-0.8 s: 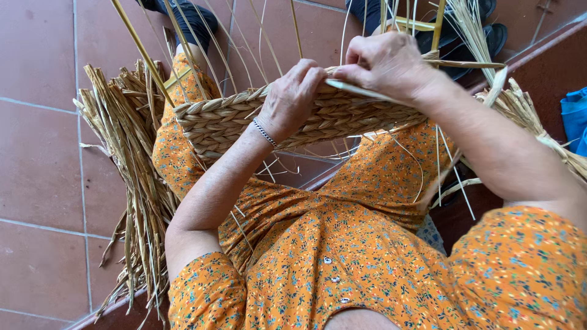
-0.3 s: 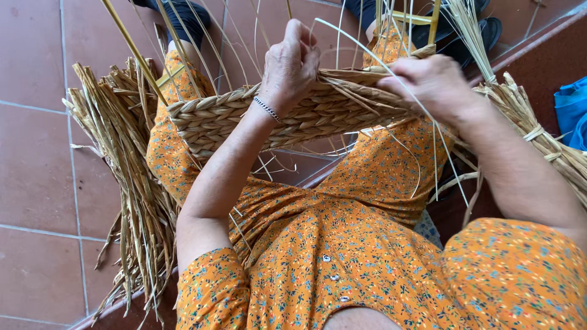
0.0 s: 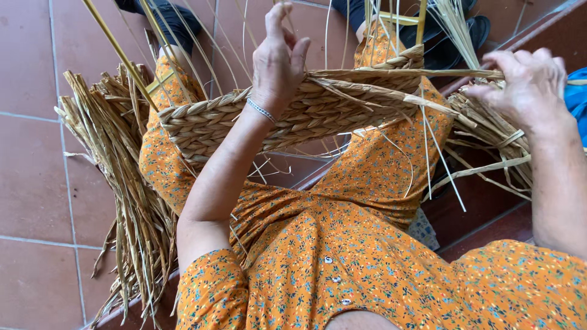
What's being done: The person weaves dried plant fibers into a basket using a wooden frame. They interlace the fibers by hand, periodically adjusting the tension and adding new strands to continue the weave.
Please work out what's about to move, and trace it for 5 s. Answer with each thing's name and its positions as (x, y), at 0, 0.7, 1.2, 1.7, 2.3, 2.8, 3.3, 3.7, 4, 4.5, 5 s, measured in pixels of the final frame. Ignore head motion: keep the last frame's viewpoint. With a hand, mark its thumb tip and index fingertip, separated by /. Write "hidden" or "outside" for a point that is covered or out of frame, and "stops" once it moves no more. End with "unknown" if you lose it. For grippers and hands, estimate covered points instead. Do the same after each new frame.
woven basket on wooden frame: (292, 110) (287, 111) (287, 109) (283, 109) (277, 102) (272, 96) (265, 94) (268, 97) (265, 98) (265, 97) (282, 100)
single dried fiber strand: hidden hidden hidden hidden (463, 155) (463, 155) (463, 155) (461, 156) (464, 164) (449, 169) (475, 154)
tied bundle of dried fibers: (523, 138) (523, 138) (523, 138) (523, 138) (556, 170) (560, 170) (539, 95) stops
left hand: (301, 40)/(286, 14) (313, 80)/(324, 61) (321, 71)/(319, 60) (310, 56)/(305, 53) (282, 59)/(280, 48) (270, 56)/(265, 46) (258, 50)/(253, 40) (262, 52)/(257, 43) (260, 51)/(255, 43) (264, 55)/(261, 46) (301, 84)/(298, 70)
right hand: (464, 87)/(482, 66) (352, 71)/(351, 57) (342, 66)/(349, 58) (332, 72)/(349, 69) (458, 110)/(466, 106) (468, 140)/(488, 108) (450, 135)/(457, 123) (429, 129)/(426, 133) (437, 156)/(444, 152) (426, 169)/(432, 162) (433, 146)/(438, 147)

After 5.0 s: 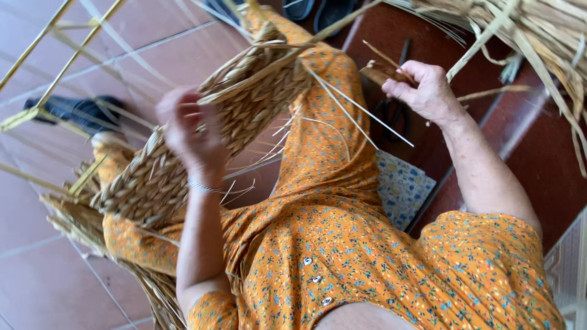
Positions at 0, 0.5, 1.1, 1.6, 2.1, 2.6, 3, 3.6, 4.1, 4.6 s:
woven basket on wooden frame: (206, 128) (209, 132) (209, 132) (209, 132) (218, 131) (215, 134) (218, 133) (218, 132) (213, 134) (218, 135)
single dried fiber strand: (404, 82) (287, 98) (288, 104) (286, 101) (271, 39) (257, 60) (257, 44) (275, 59) (191, 35) (260, 47)
left hand: (215, 105)/(202, 97) (274, 102)/(271, 88) (259, 116)/(252, 101) (264, 121)/(257, 111) (224, 91)/(208, 78) (231, 111)/(223, 111) (223, 94)/(215, 90) (226, 78)/(224, 56) (251, 88)/(240, 80) (237, 83)/(228, 77)
right hand: (385, 87)/(391, 86) (293, 103)/(287, 88) (290, 98)/(291, 95) (276, 114)/(266, 104) (286, 13)/(287, 18) (232, 88)/(233, 83) (234, 83)/(234, 84) (287, 70)/(293, 60) (240, 29)/(241, 28) (256, 62)/(260, 44)

